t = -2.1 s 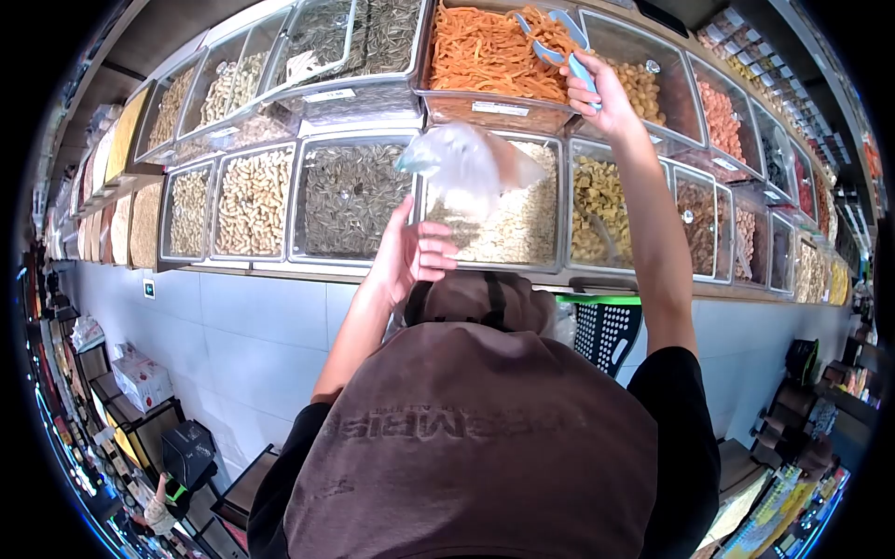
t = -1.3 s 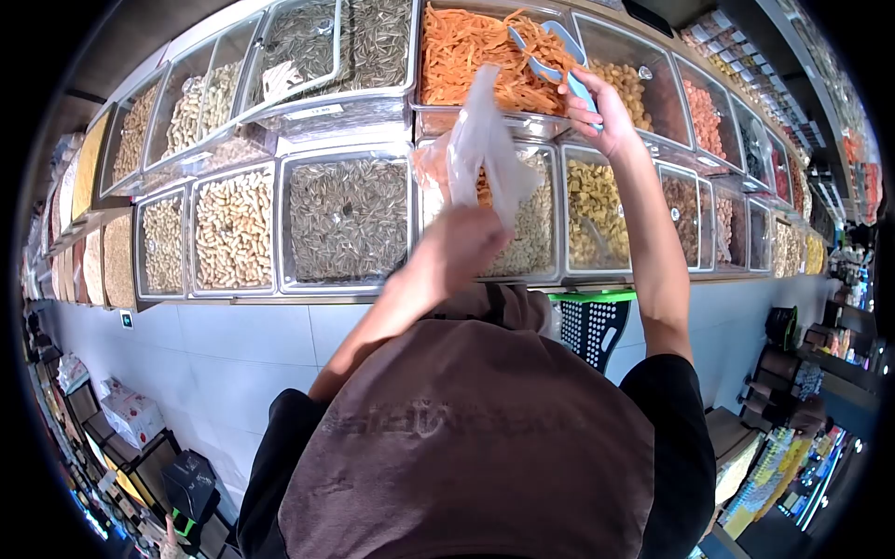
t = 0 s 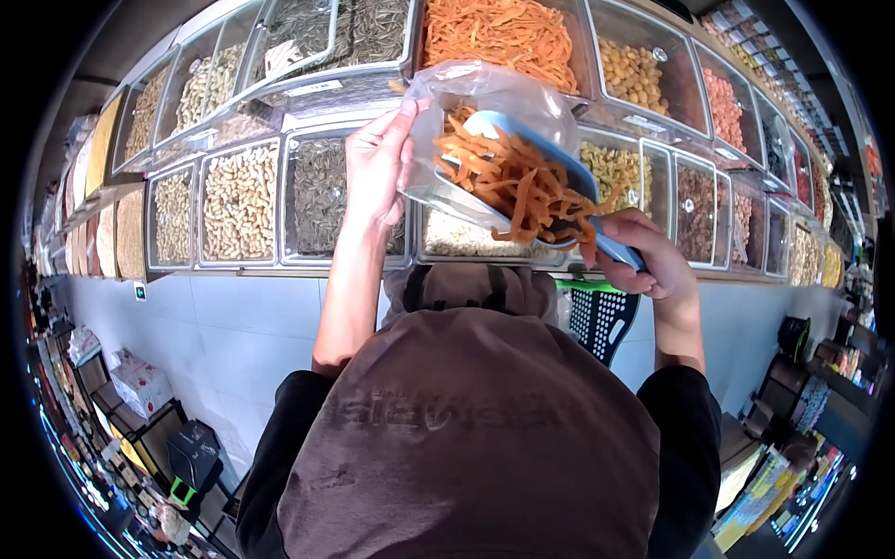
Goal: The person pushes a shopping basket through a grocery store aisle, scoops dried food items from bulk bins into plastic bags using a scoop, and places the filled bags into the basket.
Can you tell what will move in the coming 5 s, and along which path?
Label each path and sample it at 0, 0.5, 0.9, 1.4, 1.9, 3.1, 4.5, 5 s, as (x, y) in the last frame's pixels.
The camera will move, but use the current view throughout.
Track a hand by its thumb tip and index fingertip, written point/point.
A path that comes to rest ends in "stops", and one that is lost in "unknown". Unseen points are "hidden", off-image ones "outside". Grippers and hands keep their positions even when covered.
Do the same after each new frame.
blue plastic scoop: (543, 179) (503, 171) (498, 137) (494, 138) (630, 189) (657, 96) (620, 44) (620, 44)
clear plastic bag of orange strips: (482, 147) (490, 185) (456, 170) (463, 171) (455, 207) (487, 207) (491, 295) (440, 402)
single orange dried strip: (397, 87) (397, 87) (397, 87) (397, 87) (369, 145) hidden hidden hidden
left hand: (412, 107)/(431, 104) (456, 174)/(474, 175) (351, 163)/(377, 150) (348, 160)/(379, 153) (380, 150)/(361, 142) (442, 196)/(440, 229) (360, 289)/(374, 324) (347, 371)/(333, 391)
right hand: (610, 223)/(596, 261) (492, 197)/(500, 203) (536, 192)/(544, 191) (540, 190)/(545, 170) (648, 293)/(629, 273) (659, 154)/(652, 142) (606, 244)/(604, 232) (535, 412)/(533, 407)

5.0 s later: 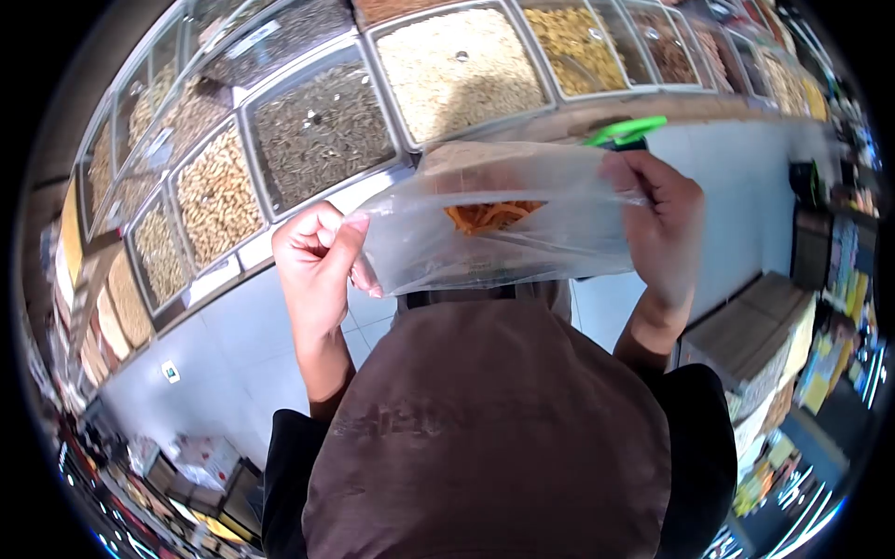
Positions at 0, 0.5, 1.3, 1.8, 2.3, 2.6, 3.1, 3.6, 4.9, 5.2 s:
clear plastic bag of orange strips: (492, 217) (538, 295) (648, 390) (649, 380) (659, 307) (672, 267) (616, 225) (586, 238) (662, 234) (662, 234)
black shopping basket with green handle: (615, 144) (615, 144) (615, 144) (615, 144) (615, 144) (615, 144) (615, 144) (615, 144) (655, 206) (666, 232)
left hand: (356, 213)/(345, 252) (413, 259)/(405, 262) (621, 367)/(629, 356) (645, 361)/(644, 353) (643, 265)/(642, 274) (672, 234)/(665, 241) (599, 212)/(585, 217) (572, 232)/(567, 231) (638, 144)/(638, 144) (626, 213)/(630, 207)
right hand: (613, 162)/(607, 167) (630, 282)/(629, 286) (689, 419)/(678, 416) (630, 382)/(630, 355) (646, 312)/(656, 291) (644, 273)/(645, 264) (610, 250)/(604, 256) (591, 260)/(589, 259) (615, 254)/(611, 259) (603, 253)/(606, 238)

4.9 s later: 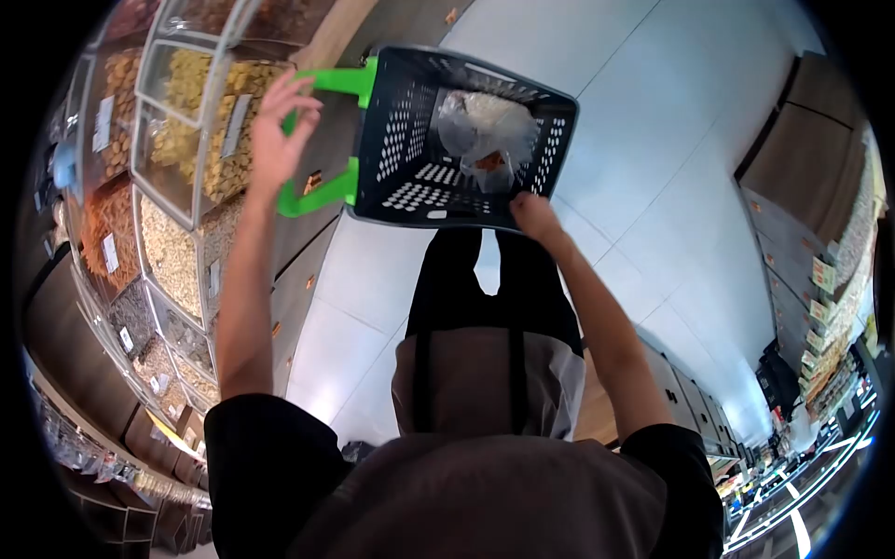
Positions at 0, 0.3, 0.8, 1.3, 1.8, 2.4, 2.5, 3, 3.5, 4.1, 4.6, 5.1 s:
black shopping basket with green handle: (464, 140) (483, 192) (543, 234) (534, 321) (463, 360) (399, 384) (390, 388) (362, 404) (332, 419) (307, 433) (299, 429) (300, 430)
left hand: (314, 116)/(318, 110) (377, 236)/(372, 226) (495, 308)/(486, 304) (557, 386)/(550, 385) (569, 363)/(555, 356) (491, 357)/(483, 351) (474, 365)/(466, 357) (398, 388)/(397, 382) (358, 404)/(363, 399) (333, 416)/(332, 416) (327, 418)/(328, 415) (332, 424)/(336, 421)
right hand: (513, 203)/(517, 207) (401, 298)/(411, 258) (485, 323)/(492, 321) (565, 382)/(566, 365) (570, 345)/(563, 332) (463, 340)/(446, 334) (441, 343)/(427, 337) (374, 377)/(362, 372) (338, 397)/(333, 390) (326, 415)/(323, 409) (318, 415)/(317, 407) (314, 416)/(312, 408)

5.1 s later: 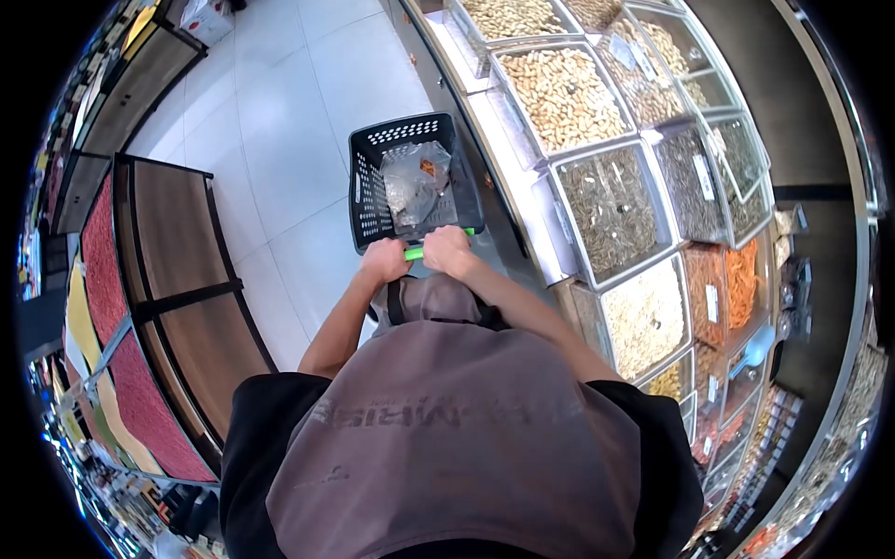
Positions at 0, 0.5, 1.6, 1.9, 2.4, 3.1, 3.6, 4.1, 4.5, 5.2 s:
black shopping basket with green handle: (414, 182) (394, 148) (346, 54) (345, 31) (339, 5) outside outside outside outside (353, 19)
left hand: (408, 261)/(402, 257) (402, 220)/(395, 220) (367, 95)/(365, 95) (355, 68)/(354, 70) (343, 36)/(341, 39) outside/(323, 3) outside outside/(322, 1) (319, 21)/(319, 21) (349, 55)/(343, 58)
right hand: (435, 254)/(440, 250) (426, 214)/(432, 208) (389, 85)/(398, 83) (379, 60)/(384, 60) (365, 27)/(369, 28) outside outside outside (339, 15)/(343, 2) (374, 32)/(378, 24)

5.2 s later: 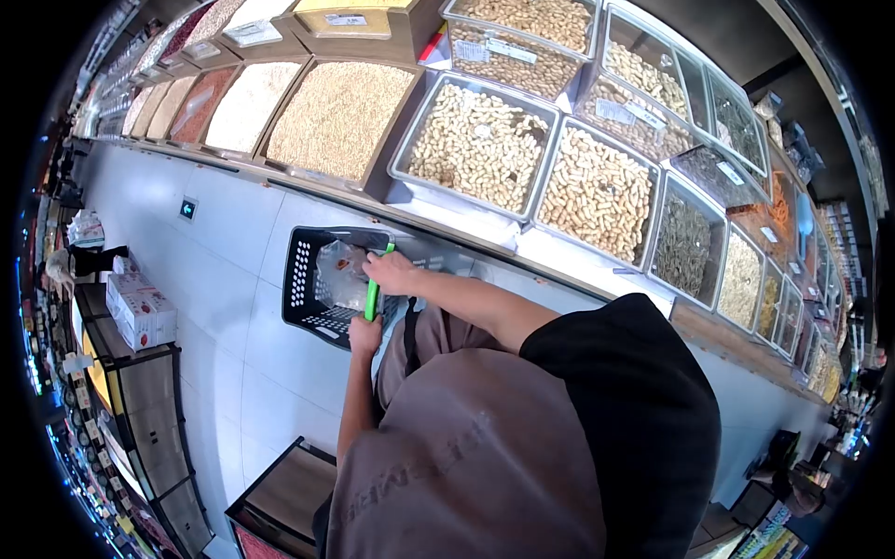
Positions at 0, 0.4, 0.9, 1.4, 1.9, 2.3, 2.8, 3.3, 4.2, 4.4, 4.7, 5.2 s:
black shopping basket with green handle: (338, 284) (379, 313) (430, 342) (461, 339) (494, 344) (497, 355) (461, 357) (421, 335) (306, 272) (281, 267) (248, 258) (212, 237)
left hand: (380, 318)/(373, 321) (428, 344)/(418, 346) (500, 397)/(492, 397) (511, 371)/(497, 372) (549, 366)/(533, 369) (571, 378)/(557, 379) (540, 386)/(527, 386) (500, 376)/(489, 373) (368, 310)/(365, 313) (341, 295)/(340, 296) (293, 281)/(294, 282) (248, 259)/(250, 261)
right hand: (383, 283)/(375, 271) (441, 313)/(434, 301) (522, 376)/(515, 359) (625, 371)/(623, 365) (649, 374)/(649, 375) (612, 356)/(604, 336) (548, 366)/(545, 357) (509, 358)/(510, 348) (370, 294)/(373, 284) (338, 280)/(342, 268) (295, 265)/(299, 254) (247, 242)/(253, 234)

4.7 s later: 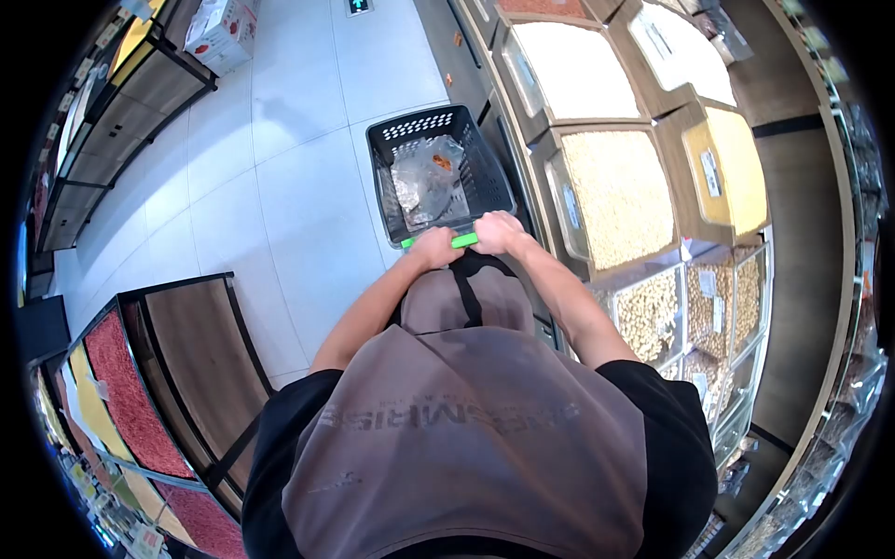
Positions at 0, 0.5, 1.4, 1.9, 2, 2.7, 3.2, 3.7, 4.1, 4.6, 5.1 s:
black shopping basket with green handle: (439, 175) (419, 100) (382, 2) outside outside outside outside outside outside stops
left hand: (459, 251)/(453, 247) (437, 176)/(432, 174) (387, 41)/(384, 44) (372, 5)/(367, 8) outside/(365, 0) outside outside outside outside outside outside
right hand: (478, 245)/(487, 239) (456, 164)/(465, 162) (405, 32)/(411, 33) outside/(393, 1) outside outside outside outside outside stops

